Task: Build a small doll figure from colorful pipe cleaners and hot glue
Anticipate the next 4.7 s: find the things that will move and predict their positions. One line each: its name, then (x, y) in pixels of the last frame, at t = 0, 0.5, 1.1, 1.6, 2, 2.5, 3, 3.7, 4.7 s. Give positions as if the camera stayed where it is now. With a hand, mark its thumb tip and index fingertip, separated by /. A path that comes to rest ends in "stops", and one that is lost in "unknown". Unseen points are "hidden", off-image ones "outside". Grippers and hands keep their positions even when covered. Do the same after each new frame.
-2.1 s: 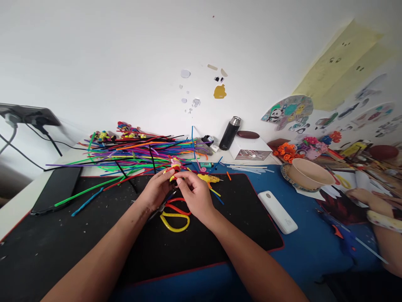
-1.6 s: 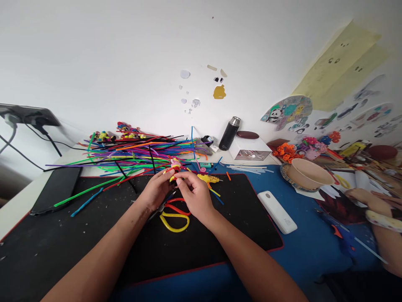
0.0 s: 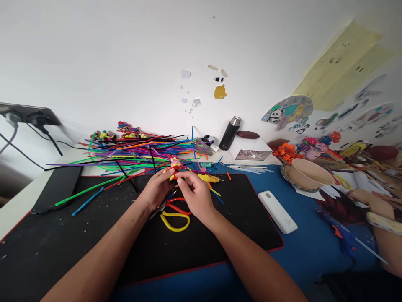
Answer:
left hand: (175, 169)/(176, 172) (175, 169)/(177, 171) (174, 168)/(170, 166) (179, 172)/(175, 165) (181, 174)/(177, 166) (184, 180)/(178, 167) (186, 183)/(182, 167) (184, 177)/(180, 166) (183, 176)/(177, 165)
right hand: (179, 179)/(175, 178) (179, 179)/(174, 178) (182, 178)/(182, 172) (177, 179)/(179, 174) (181, 177)/(181, 175) (184, 173)/(183, 173) (185, 173)/(180, 173) (187, 173)/(184, 170) (188, 174)/(190, 179)

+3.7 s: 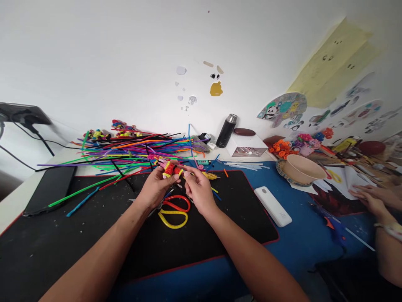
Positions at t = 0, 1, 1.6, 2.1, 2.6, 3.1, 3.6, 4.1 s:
right hand: (184, 171)/(181, 168) (185, 171)/(187, 177) (181, 172)/(183, 175) (184, 170)/(184, 174) (183, 170)/(182, 170) (183, 170)/(181, 173) stops

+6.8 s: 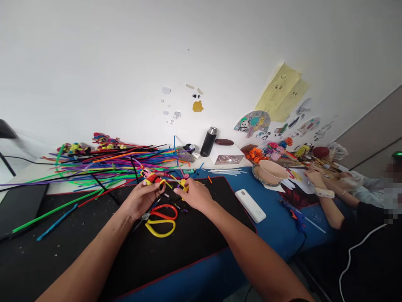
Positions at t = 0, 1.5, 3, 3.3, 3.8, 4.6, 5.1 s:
red, yellow and pink pipe cleaner doll: (153, 178) (148, 177) (140, 173) (138, 173) (140, 174) stops
yellow hot glue gun: (184, 184) (187, 169) (181, 176) stops
left hand: (161, 183)/(161, 175) (156, 183)/(157, 175) (148, 177)/(147, 169) (146, 176)/(145, 168) (149, 178)/(150, 169) stops
right hand: (175, 190)/(184, 187) (192, 181)/(190, 178) (181, 179)/(171, 192) (177, 183)/(168, 198) (179, 180)/(171, 197) stops

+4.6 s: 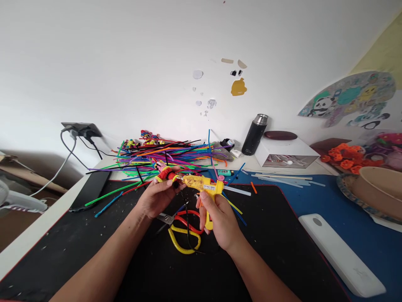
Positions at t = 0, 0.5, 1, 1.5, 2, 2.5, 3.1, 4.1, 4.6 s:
red, yellow and pink pipe cleaner doll: (166, 174) (166, 174) (166, 173) (166, 174) (166, 174) (165, 174) (163, 173) (183, 187) (186, 191)
yellow hot glue gun: (205, 185) (205, 186) (206, 185) (206, 186) (207, 185) (206, 186) (205, 186) (218, 181) (215, 183)
left hand: (173, 180)/(176, 169) (173, 180)/(177, 168) (173, 180)/(176, 169) (174, 181)/(177, 169) (174, 181)/(175, 169) (173, 181)/(175, 169) (171, 178)/(173, 167) (197, 197)/(190, 179) (200, 198)/(196, 185)
right hand: (201, 189)/(197, 207) (201, 188)/(198, 208) (202, 187)/(200, 208) (202, 188)/(200, 209) (202, 188)/(201, 210) (202, 187)/(201, 210) (199, 189)/(200, 210) (207, 184)/(208, 188) (200, 189)/(203, 190)

